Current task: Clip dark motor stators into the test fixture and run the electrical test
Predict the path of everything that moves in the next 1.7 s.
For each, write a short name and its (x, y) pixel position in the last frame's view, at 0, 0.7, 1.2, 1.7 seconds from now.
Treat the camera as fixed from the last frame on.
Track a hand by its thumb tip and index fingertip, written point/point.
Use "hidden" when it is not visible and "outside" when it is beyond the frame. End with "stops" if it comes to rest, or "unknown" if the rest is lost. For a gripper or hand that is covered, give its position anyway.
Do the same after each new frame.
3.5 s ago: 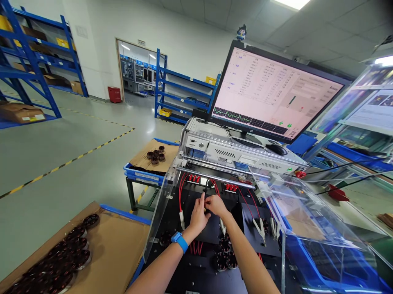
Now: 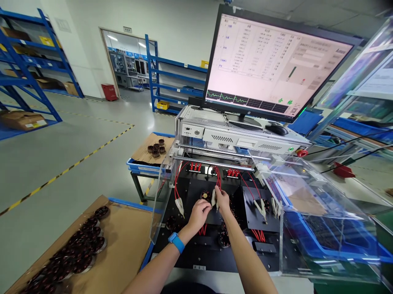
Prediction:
left hand: (210, 207)/(213, 209) (210, 206)/(212, 208) (203, 208)/(208, 205) (182, 205)/(179, 200)

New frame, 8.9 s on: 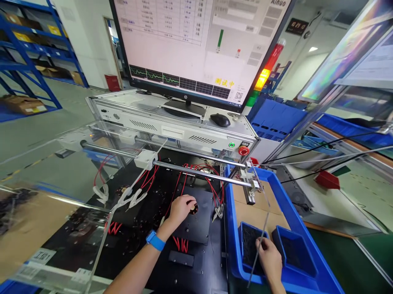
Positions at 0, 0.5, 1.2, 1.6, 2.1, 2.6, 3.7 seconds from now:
left hand: (194, 201)/(196, 202) (182, 213)/(182, 216) (195, 212)/(198, 201) stops
right hand: (259, 241)/(257, 241) (278, 237)/(279, 238) (201, 209)/(200, 211) (204, 195)/(204, 197) (202, 195)/(202, 197) (200, 198)/(201, 200) (202, 199)/(198, 197)

